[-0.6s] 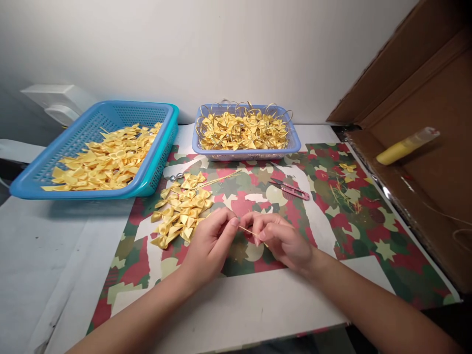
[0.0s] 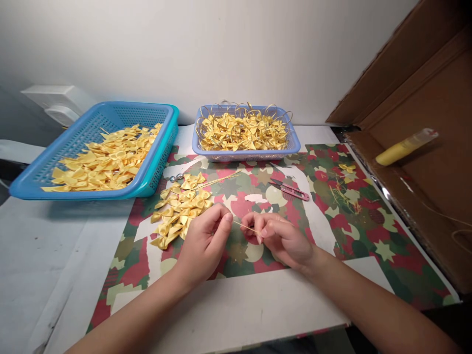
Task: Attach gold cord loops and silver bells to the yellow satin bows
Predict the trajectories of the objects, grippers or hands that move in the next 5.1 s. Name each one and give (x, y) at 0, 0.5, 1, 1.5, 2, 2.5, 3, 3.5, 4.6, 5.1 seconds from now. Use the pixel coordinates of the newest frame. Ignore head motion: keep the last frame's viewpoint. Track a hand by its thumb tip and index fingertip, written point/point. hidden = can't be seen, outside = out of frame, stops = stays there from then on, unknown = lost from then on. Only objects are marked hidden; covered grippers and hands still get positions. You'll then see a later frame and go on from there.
thin gold cord: (246, 227) (242, 223) (250, 222) (262, 228) (253, 224) (248, 219) (243, 217) hidden (246, 290) hidden
pink thread snips: (290, 190) (290, 190) (290, 190) (288, 192) (286, 194) (274, 198) (263, 217) (274, 191) (291, 229) (291, 229)
left hand: (229, 215)/(225, 234) (222, 209)/(217, 227) (227, 214)/(219, 234) (263, 259)/(274, 249) (256, 224)/(250, 242) (246, 222)/(248, 237) (243, 220)/(241, 237) (225, 210)/(229, 225) (238, 320)/(246, 302) (209, 221)/(208, 205)
right hand: (260, 234)/(266, 245) (261, 234)/(269, 241) (273, 225)/(281, 234) (273, 218)/(268, 226) (272, 203)/(271, 202) (274, 199)/(272, 203) (265, 210)/(266, 227) (273, 192)/(270, 188) (251, 274)/(234, 263) (270, 323)/(273, 313)

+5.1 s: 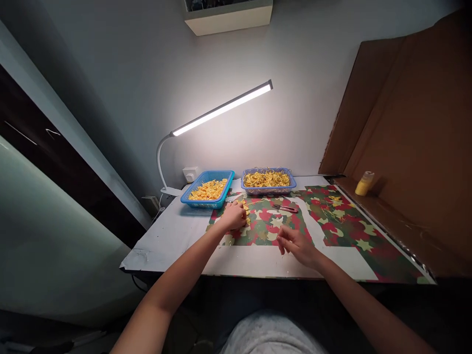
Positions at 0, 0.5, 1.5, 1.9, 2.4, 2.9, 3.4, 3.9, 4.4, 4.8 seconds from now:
yellow satin bow: hidden (243, 205) (247, 170) (249, 154) stops
right hand: (274, 236)/(278, 244) (271, 214)/(273, 220) unknown

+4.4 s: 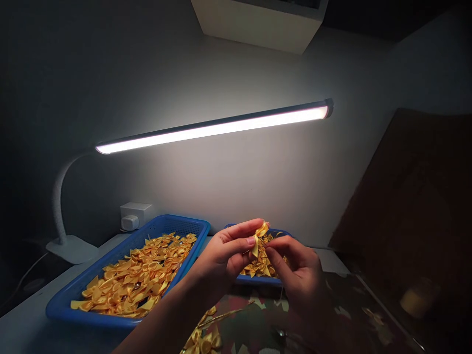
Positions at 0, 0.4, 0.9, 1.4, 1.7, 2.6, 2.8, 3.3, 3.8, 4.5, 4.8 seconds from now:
thin gold cord: (282, 283) (282, 283) (282, 282) (284, 284) (284, 290) (280, 276) (274, 272) (276, 274) (268, 249) stops
yellow satin bow: (260, 237) (260, 237) (260, 236) (265, 242) (258, 235) (269, 238) (272, 241) (265, 232) (265, 237) stops
left hand: (260, 240)/(262, 223) (261, 238)/(262, 222) (261, 239)/(261, 222) (264, 247)/(265, 229) (261, 240)/(259, 223) (272, 250)/(270, 231) (273, 255)/(272, 237) (266, 245)/(260, 239) (262, 245)/(263, 228) stops
right hand: (266, 247)/(263, 259) (266, 247)/(263, 258) (266, 248)/(262, 258) (265, 249)/(262, 259) (272, 250)/(269, 259) (273, 241)/(268, 245) (278, 237)/(270, 241) (282, 236)/(277, 241) (272, 251)/(264, 259) (273, 252)/(268, 259) (274, 252)/(270, 261)

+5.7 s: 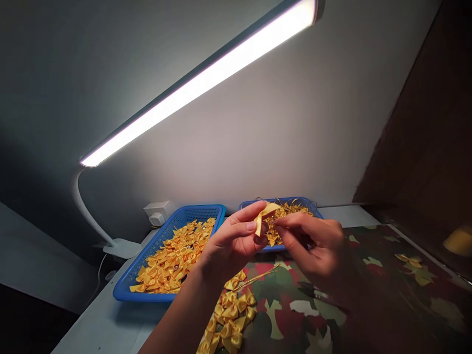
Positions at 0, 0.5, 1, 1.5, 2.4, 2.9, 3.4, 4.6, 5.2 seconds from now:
thin gold cord: (273, 222) (272, 222) (273, 222) (273, 224) (274, 227) (271, 252) (269, 252) (293, 212) (293, 195)
yellow satin bow: (264, 214) (264, 215) (264, 215) (269, 219) (274, 222) (271, 228) (267, 227) (289, 243) (290, 250)
left hand: (259, 227)/(263, 204) (259, 227)/(263, 204) (259, 227)/(262, 204) (267, 231)/(269, 208) (272, 233)/(271, 210) (279, 234)/(279, 212) (279, 233)/(282, 214) unknown
right hand: (280, 227)/(276, 237) (281, 227)/(275, 239) (282, 227)/(276, 238) (278, 228)/(273, 239) (275, 229)/(274, 242) (280, 225)/(271, 229) (270, 220)/(267, 226) (290, 197)/(294, 201) (286, 197)/(292, 205)

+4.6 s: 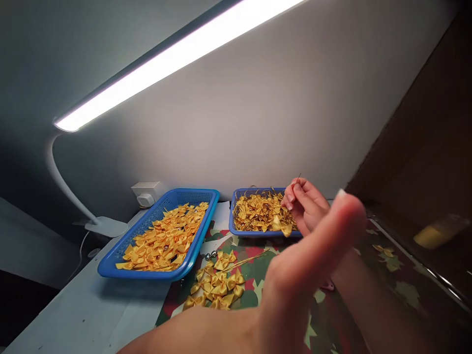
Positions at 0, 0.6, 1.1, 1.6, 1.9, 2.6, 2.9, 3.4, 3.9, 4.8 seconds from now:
thin gold cord: (294, 199) (294, 182) (289, 204) (293, 197) (275, 213) (261, 226) (262, 229) (262, 234) (253, 245) (277, 240)
yellow satin bow: (286, 228) (287, 235) (287, 240) (291, 236) (279, 234) (270, 246) (271, 256) (268, 258) (251, 272) (278, 261)
small silver bell: (214, 255) hidden hidden hidden hidden (251, 217) (249, 215) (256, 218) (256, 218) (271, 226)
right hand: (292, 183)/(294, 188) (288, 183)/(292, 192) (285, 185)/(288, 193) (289, 184)/(293, 191) (274, 196)/(274, 203) (259, 216)/(257, 227) (259, 216)/(259, 227) (256, 218)/(257, 231) (252, 225)/(246, 231) (267, 214)/(267, 219)

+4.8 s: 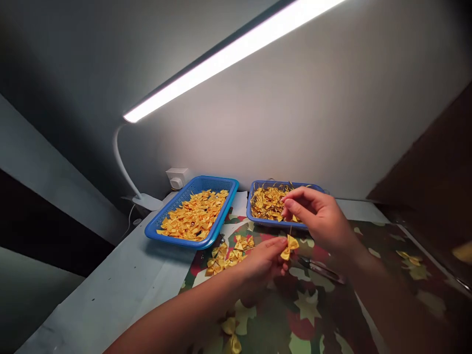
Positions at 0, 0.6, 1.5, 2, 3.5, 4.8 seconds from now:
thin gold cord: (291, 225) (307, 280) (308, 291) (318, 293) (313, 297) (303, 295)
yellow satin bow: (290, 247) (295, 279) (294, 287) (305, 307) (294, 278) (301, 286)
small silver bell: (287, 211) (310, 267) (296, 295) (302, 313) (294, 289) (300, 302)
left hand: (292, 240)/(292, 250) (301, 279)/(300, 283) (295, 280)/(299, 277) (305, 309)/(311, 322) (297, 278)/(293, 278) (301, 290)/(295, 293)
right hand: (284, 202)/(283, 207) (316, 257)/(313, 261) (323, 274)/(320, 281) (331, 268)/(329, 272) (323, 286)/(321, 297) (307, 295)/(319, 320)

